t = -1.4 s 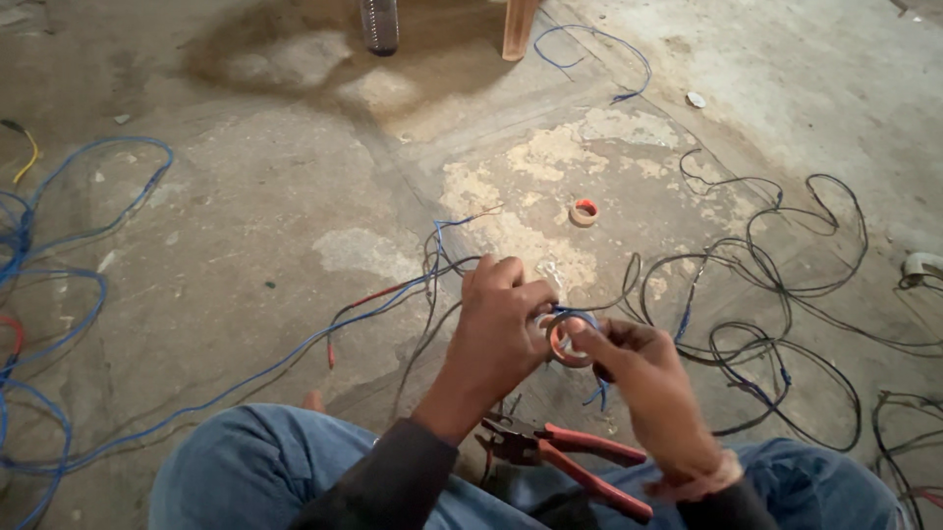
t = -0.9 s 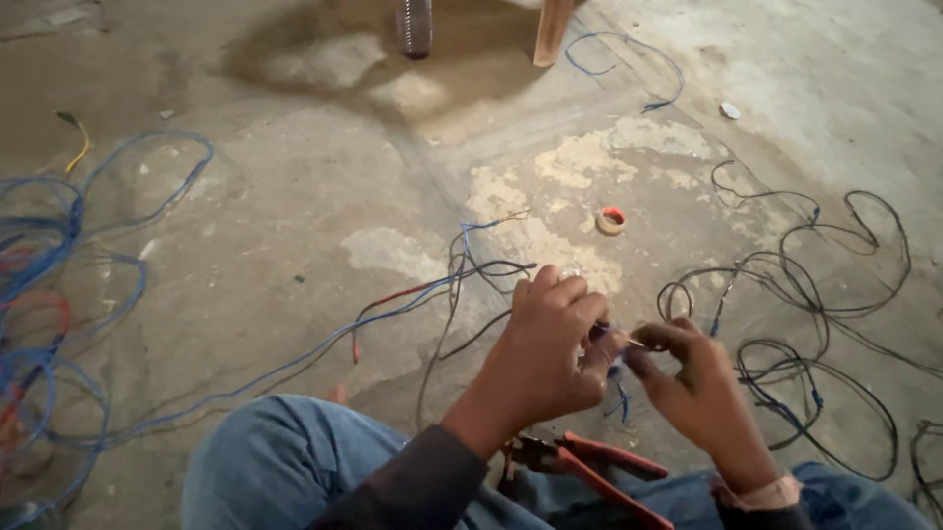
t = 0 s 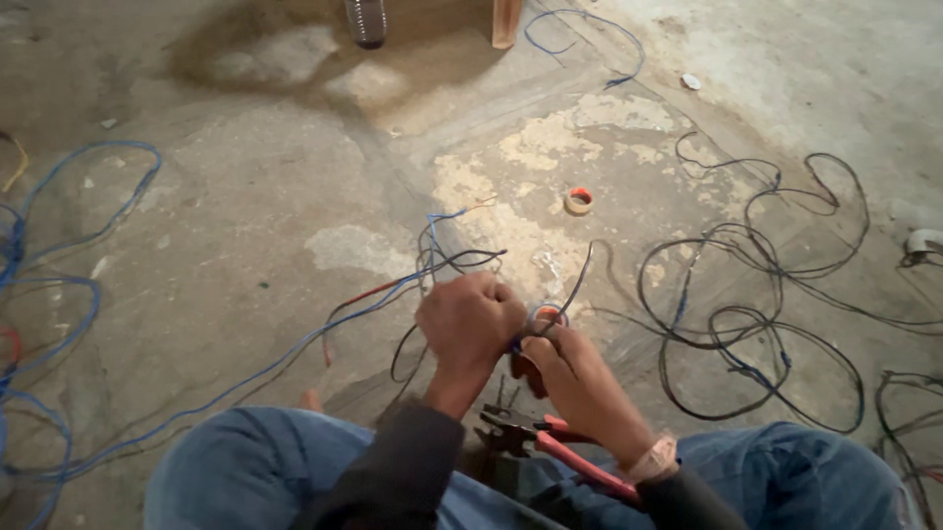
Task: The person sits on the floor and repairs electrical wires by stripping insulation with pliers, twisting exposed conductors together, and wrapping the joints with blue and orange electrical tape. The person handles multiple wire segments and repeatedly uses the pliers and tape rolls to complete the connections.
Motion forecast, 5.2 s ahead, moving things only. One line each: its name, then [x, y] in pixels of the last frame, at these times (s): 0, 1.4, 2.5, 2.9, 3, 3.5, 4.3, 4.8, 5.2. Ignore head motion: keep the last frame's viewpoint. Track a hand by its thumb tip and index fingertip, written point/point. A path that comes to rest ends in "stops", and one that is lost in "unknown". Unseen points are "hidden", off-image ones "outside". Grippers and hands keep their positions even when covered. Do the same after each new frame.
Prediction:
blue tape roll with orange core: [530, 361] [920, 285] [610, 330] [601, 330] stops
long black wire: [582, 280] [592, 251] [583, 155] [567, 176] [568, 174] [565, 174] [569, 154] [439, 261] [465, 257]
left hand: [496, 282]/[492, 303] [432, 256]/[430, 260] [454, 223]/[463, 212] [429, 212]/[440, 209] [421, 211]/[434, 207] [423, 213]/[447, 201] [427, 209]/[451, 227] [272, 204]/[254, 186] [461, 257]/[451, 230]
right hand: [532, 345]/[522, 366] [929, 276]/[896, 272] [587, 345]/[598, 318] [615, 313]/[613, 295] [593, 334]/[590, 307] [568, 323]/[564, 316] [563, 304]/[564, 297] [625, 307]/[614, 316] [647, 287]/[636, 295]

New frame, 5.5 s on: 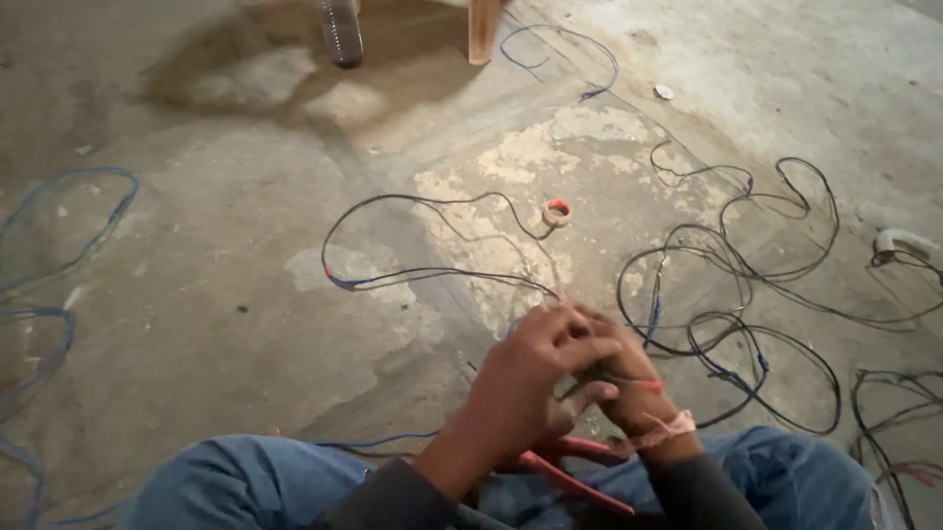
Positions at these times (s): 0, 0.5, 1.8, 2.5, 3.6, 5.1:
red-handled pliers: [560, 465] [560, 465] [544, 340] [546, 344] [553, 346] [572, 335]
long black wire: [442, 271] [428, 271] [419, 278] [423, 280] stops
left hand: [594, 392]/[607, 345] [506, 282]/[517, 288] [501, 286]/[507, 301] [517, 311]/[521, 311] [518, 312]/[523, 311] [510, 304]/[520, 309]
right hand: [560, 349]/[544, 327] [571, 433]/[561, 431] [566, 424]/[538, 381] [566, 414]/[539, 371] [573, 414]/[561, 362] [560, 390]/[557, 330]

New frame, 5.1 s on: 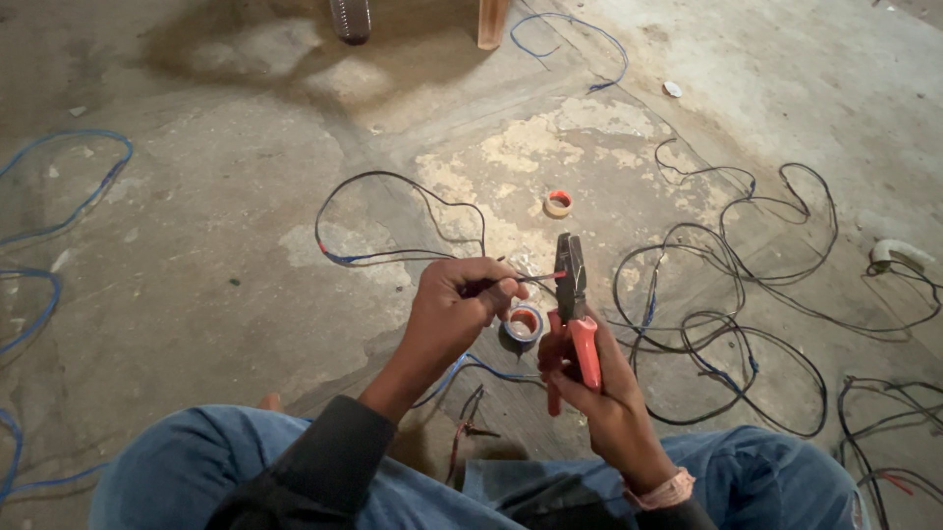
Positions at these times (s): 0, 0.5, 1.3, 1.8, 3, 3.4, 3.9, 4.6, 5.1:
red-handled pliers: [573, 318] [572, 319] [576, 317] [572, 315] [554, 336] [549, 347] [547, 344] [551, 345] [585, 335]
left hand: [510, 286]/[520, 293] [509, 285]/[518, 289] [513, 286]/[523, 292] [521, 281]/[528, 291] [529, 303]/[530, 304] [520, 312]/[514, 304] [520, 301]/[522, 308] [527, 295]/[525, 314] [521, 324]/[495, 337]
right hand: [555, 375]/[555, 316] [562, 378]/[564, 306] [565, 374]/[585, 289] [562, 362]/[587, 290] [544, 404]/[531, 355] [551, 421]/[520, 370] [536, 416]/[521, 364] [541, 412]/[521, 359] [572, 419]/[554, 359]

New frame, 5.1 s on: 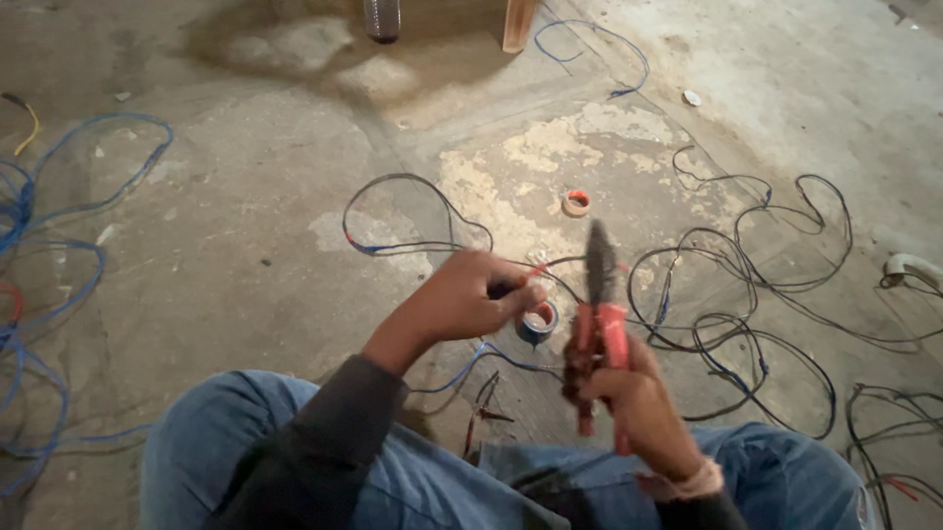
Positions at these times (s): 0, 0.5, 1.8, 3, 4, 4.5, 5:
red-handled pliers: [601, 317] [537, 339] [596, 355] [608, 371] [655, 321] stops
long black wire: [457, 246] [485, 283] [458, 282] [461, 249] [540, 220] [551, 179] [659, 243]
left hand: [543, 302]/[517, 314] [504, 202]/[494, 137] [611, 317]/[540, 313] [475, 267]/[486, 242] [562, 240]/[552, 228] [532, 185]/[501, 186] [503, 202]/[500, 205]
right hand: [586, 394]/[571, 338] [537, 405]/[520, 344] [587, 341]/[594, 337] [594, 383]/[594, 370] [495, 315]/[508, 266] [529, 204]/[517, 185] [784, 228]/[814, 156]

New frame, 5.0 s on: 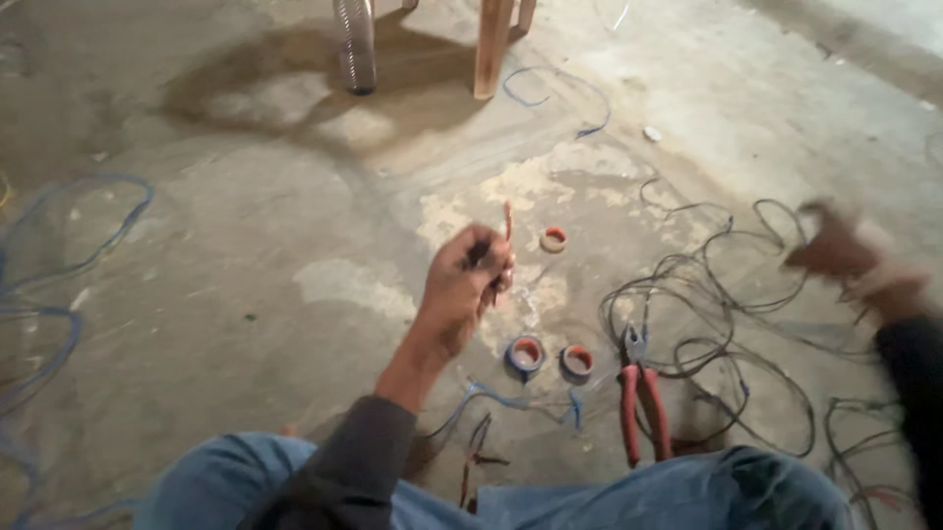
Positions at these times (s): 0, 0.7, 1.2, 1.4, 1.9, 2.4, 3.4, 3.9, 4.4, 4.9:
long black wire: [656, 287] [697, 315] [696, 313] [700, 309] [687, 317] [696, 325] [699, 315] stops
long blue wire: [446, 423] [446, 423] [444, 419] [431, 405] [436, 350] [451, 354] [447, 366] [450, 359] [446, 363] [439, 377]
left hand: [506, 250]/[504, 254] [537, 341]/[532, 339] [553, 411]/[556, 406] [546, 383]/[544, 375] [517, 312]/[520, 315] [545, 344]/[548, 340] [552, 352]/[554, 343] [543, 351]/[562, 337] [555, 366]/[559, 359] [546, 349]/[547, 344]
right hand: [769, 264]/[790, 197] [615, 324]/[599, 334] [651, 331]/[636, 330] [657, 333]/[642, 327] [579, 345]/[570, 347] [565, 357]/[556, 354] [578, 347]/[567, 339] [582, 348]/[569, 331] [582, 337]/[565, 344] [566, 352]/[556, 346]

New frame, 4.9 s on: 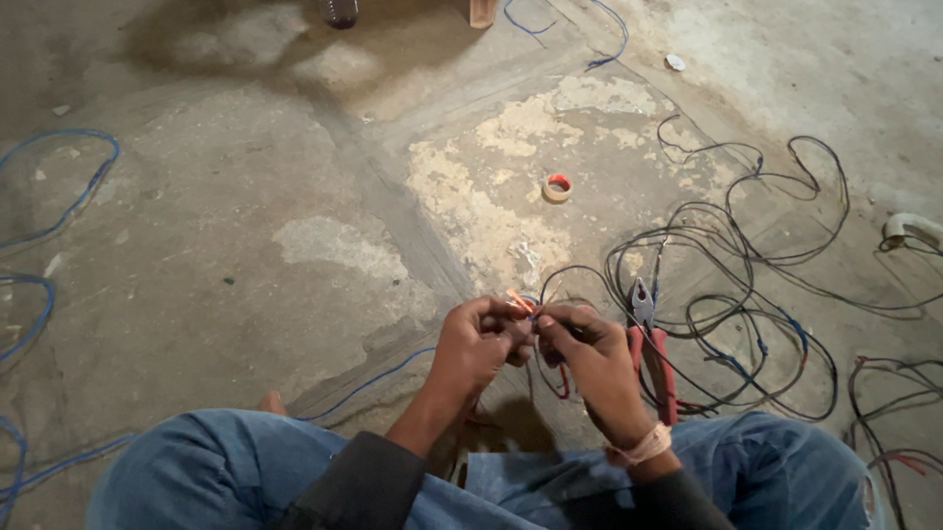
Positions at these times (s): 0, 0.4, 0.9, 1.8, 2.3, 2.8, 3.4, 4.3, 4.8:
long blue wire: [365, 383] [364, 381] [362, 386] [303, 357] [297, 359] [290, 365] [292, 364] [284, 353] [279, 360]
left hand: [524, 320]/[526, 313] [533, 331]/[538, 313] [532, 324]/[537, 315] [523, 338]/[535, 333] [523, 330]/[520, 322] [511, 327]/[517, 317] [507, 331]/[514, 322] [503, 345]/[513, 319] [500, 336]/[507, 317]
right hand: [545, 323]/[534, 317] [555, 315]/[541, 327] [550, 319]/[536, 316] [557, 324]/[559, 340] [548, 336]/[539, 335] [554, 348]/[544, 325] [539, 341]/[546, 325] [540, 347]/[540, 331] [542, 335]/[545, 335]

